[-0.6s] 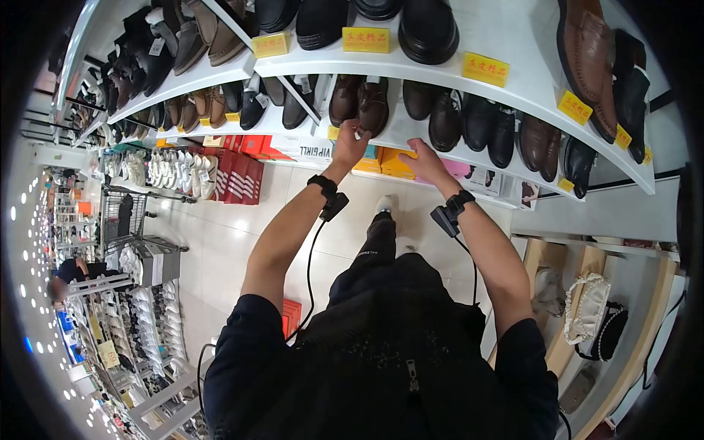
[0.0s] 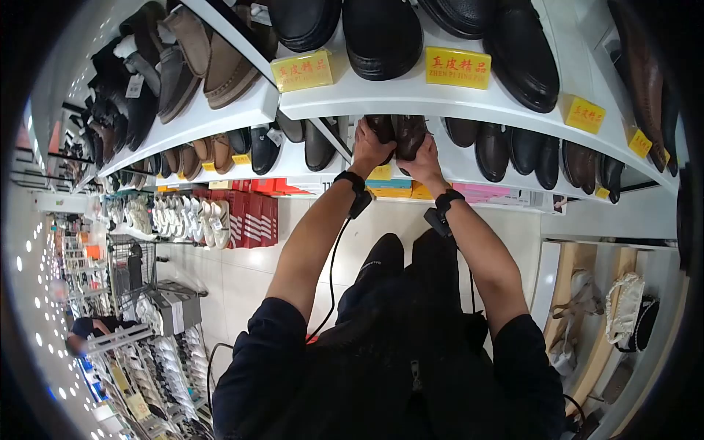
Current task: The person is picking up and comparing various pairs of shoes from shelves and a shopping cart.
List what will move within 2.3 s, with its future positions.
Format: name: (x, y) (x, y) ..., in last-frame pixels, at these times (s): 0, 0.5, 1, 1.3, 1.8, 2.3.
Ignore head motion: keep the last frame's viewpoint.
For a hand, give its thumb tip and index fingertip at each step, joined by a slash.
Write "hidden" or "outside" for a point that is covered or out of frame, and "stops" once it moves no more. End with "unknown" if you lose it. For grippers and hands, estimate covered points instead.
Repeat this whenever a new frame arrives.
brown lace-up leather shoe: (380, 128) (380, 125) (381, 151) (411, 181) (467, 242) (494, 279)
brown lace-up leather shoe: (410, 132) (416, 133) (457, 160) (489, 201) (547, 271) (597, 320)
left hand: (394, 143)/(361, 116) (393, 127)/(366, 112) (385, 162)/(378, 156) (413, 196)/(407, 192) (471, 275)/(445, 241) (489, 322)/(478, 282)
right hand: (396, 161)/(425, 131) (405, 152)/(436, 127) (454, 188)/(454, 180) (465, 242)/(471, 207) (518, 291)/(517, 240) (547, 346)/(556, 280)

